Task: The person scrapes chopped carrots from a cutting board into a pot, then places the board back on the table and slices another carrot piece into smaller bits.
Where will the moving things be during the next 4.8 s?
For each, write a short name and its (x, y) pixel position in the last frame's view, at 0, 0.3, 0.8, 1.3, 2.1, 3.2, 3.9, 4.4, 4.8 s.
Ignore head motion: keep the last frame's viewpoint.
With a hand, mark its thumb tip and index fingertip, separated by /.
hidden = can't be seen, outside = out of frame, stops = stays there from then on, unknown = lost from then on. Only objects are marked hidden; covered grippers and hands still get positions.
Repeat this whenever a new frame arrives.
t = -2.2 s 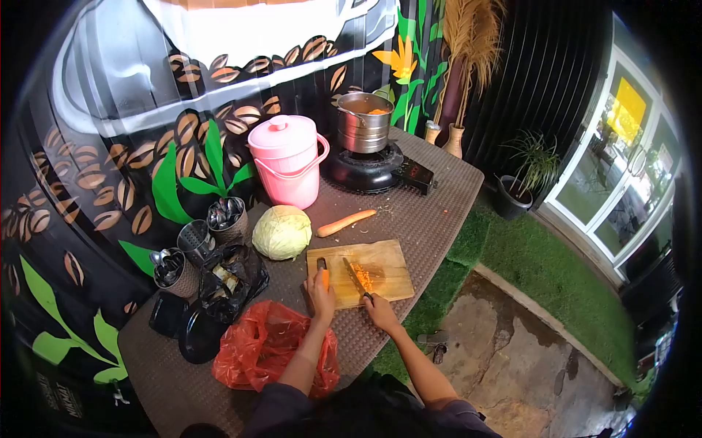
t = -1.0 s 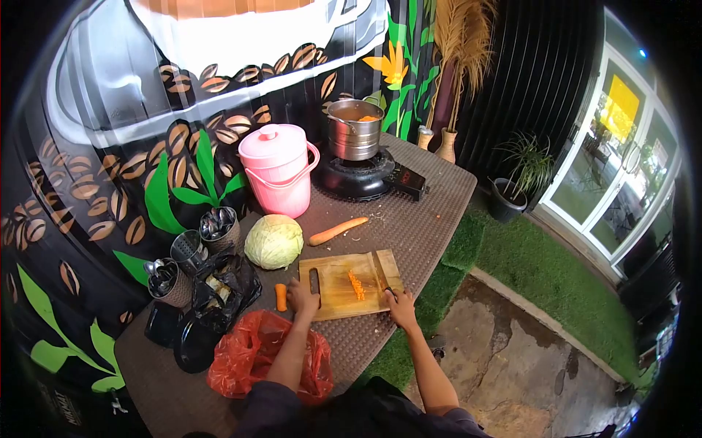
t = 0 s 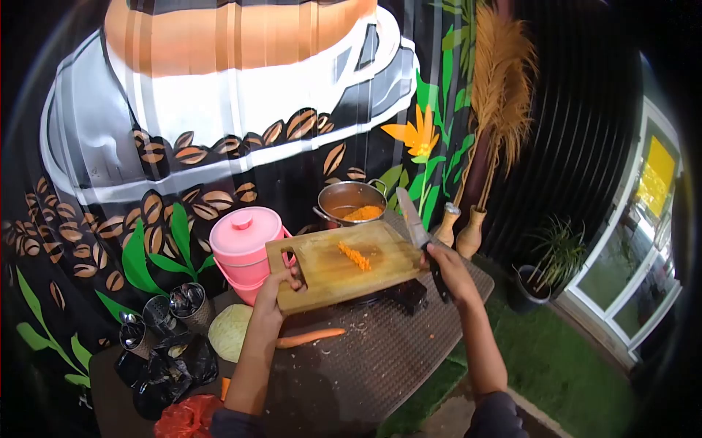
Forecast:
wooden cutting board: (346, 264) (351, 207) (319, 190) (322, 192) (322, 200) (321, 204) (307, 197) (319, 193) (316, 199)
black-handled kitchen knife: (419, 235) (413, 186) (358, 179) (320, 194) (361, 194) (359, 186) (381, 180) (377, 199) (393, 215)
pile of chopped carrot: (354, 256) (358, 200) (331, 183) (338, 189) (362, 198) hidden hidden hidden hidden
left hand: (293, 280)/(288, 267) (305, 216)/(297, 207) (301, 202)/(287, 193) (318, 211)/(303, 199) (328, 221)/(308, 210) (313, 222)/(295, 212) (297, 215)/(288, 205) (304, 211)/(291, 199) (319, 220)/(289, 206)
right hand: (431, 246)/(423, 263) (421, 188)/(417, 204) (363, 202)/(365, 206) (338, 213)/(345, 211) (364, 202)/(371, 209) (370, 201)/(379, 203) (393, 192)/(389, 205) (394, 209)/(389, 227) (400, 221)/(404, 221)

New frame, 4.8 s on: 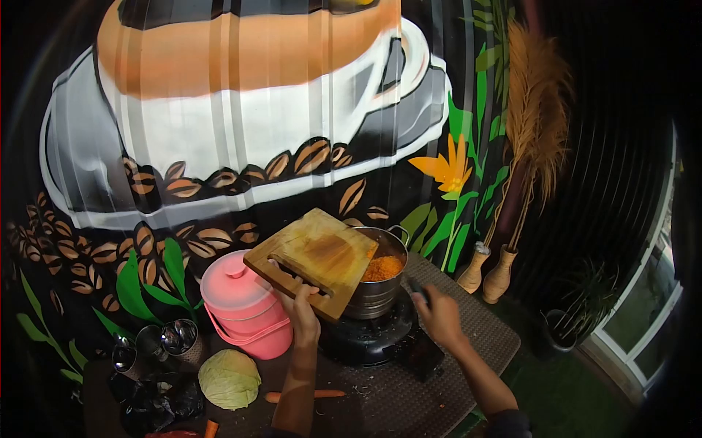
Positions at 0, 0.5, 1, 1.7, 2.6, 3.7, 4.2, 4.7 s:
wooden cutting board: (314, 260) (306, 260) (303, 256) (309, 256) (329, 376) outside stops
black-handled kitchen knife: (410, 285) (362, 256) (367, 256) (390, 262) (428, 364) outside outside outside
short carrot piece: (211, 428) (211, 428) (211, 428) (211, 428) (211, 428) (211, 428) (212, 426) outside
left hand: (314, 290)/(282, 264) (302, 298)/(281, 278) (295, 295)/(277, 275) (282, 291)/(274, 275) (254, 400)/(260, 382) outside/(240, 434) outside/(213, 428) outside
right hand: (417, 295)/(423, 293) (376, 283)/(388, 284) (384, 282)/(395, 283) (411, 281)/(403, 296) (437, 395)/(423, 396) outside outside outside

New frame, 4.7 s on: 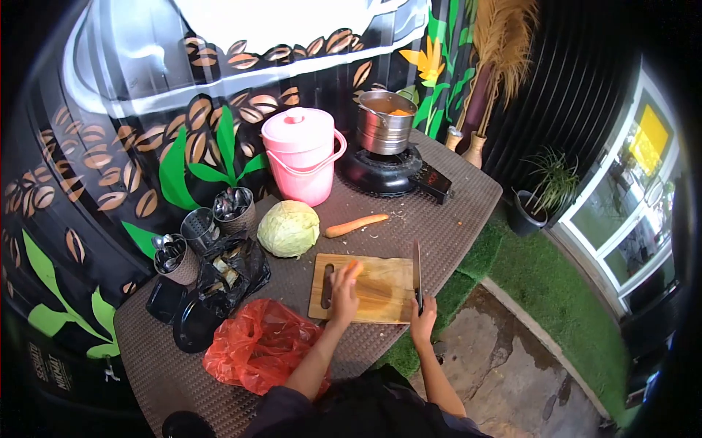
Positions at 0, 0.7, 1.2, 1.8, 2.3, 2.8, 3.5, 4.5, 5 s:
black-handled kitchen knife: (418, 277) (395, 290) (396, 294) (405, 291) (391, 293) (390, 293) (388, 286) (387, 299) (412, 306)
short carrot piece: (352, 269) (379, 294) (380, 293) (379, 296) (377, 300) (377, 301) (377, 302) (378, 300) (331, 284)
left hand: (350, 278)/(356, 263) (384, 294)/(386, 286) (383, 295)/(386, 286) (386, 300)/(387, 285) (388, 302)/(387, 294) (386, 303)/(385, 295) (387, 302)/(385, 293) (387, 302)/(385, 292) (341, 287)/(332, 275)
right hand: (416, 299)/(422, 297) (399, 316)/(405, 315) (402, 317)/(404, 319) (405, 316)/(410, 309) (395, 314)/(399, 318) (389, 316)/(398, 318) (386, 307)/(395, 310) (387, 320)/(395, 322) (413, 323)/(419, 327)

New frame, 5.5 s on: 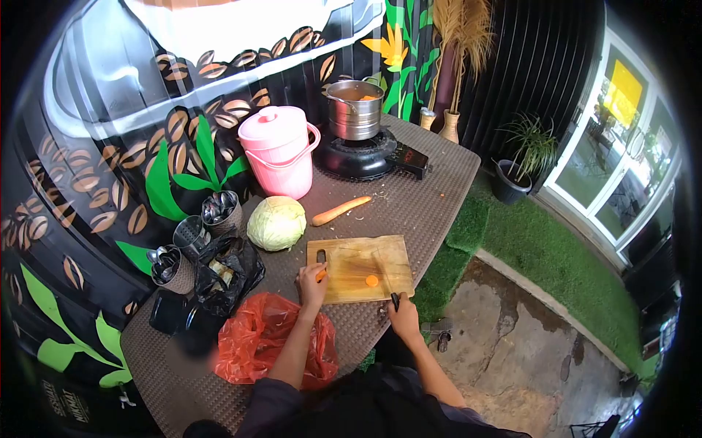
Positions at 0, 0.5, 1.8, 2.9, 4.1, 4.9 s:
black-handled kitchen knife: (389, 285) (387, 285) (375, 273) (373, 269) stops
round carrot slice: (372, 281) (372, 281) (373, 269) (371, 263) stops
left hand: (328, 275)/(326, 264) (334, 259)/(330, 252) (374, 283)/(372, 277) (370, 284)/(370, 278) stops
right hand: (391, 303)/(399, 302) (391, 310)/(398, 305) (378, 300)/(386, 295) (375, 295)/(382, 293) stops

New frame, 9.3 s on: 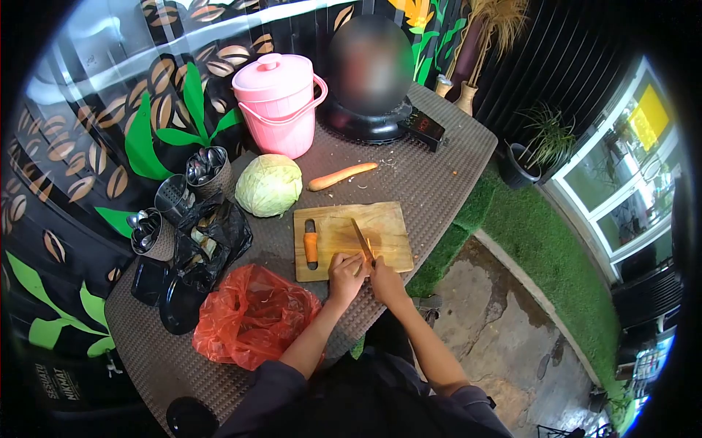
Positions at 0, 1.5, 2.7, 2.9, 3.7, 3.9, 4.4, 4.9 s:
black-handled kitchen knife: (363, 243) (363, 248) (364, 252) (372, 258) (377, 266) (382, 273) (385, 276) (376, 278)
left hand: (363, 263)/(362, 255) (363, 263)/(361, 259) (363, 262)/(361, 258) (362, 262)/(361, 257) (359, 262)/(352, 248) (376, 273)/(368, 257) (376, 273)/(369, 265) (369, 257)/(365, 250)
right hand: (370, 269)/(378, 264) (372, 281)/(378, 277) (368, 274)/(377, 272) (379, 277)/(383, 282) (403, 283)/(404, 272) (403, 286)/(402, 273) (404, 287)/(402, 274) (403, 293)/(399, 277)

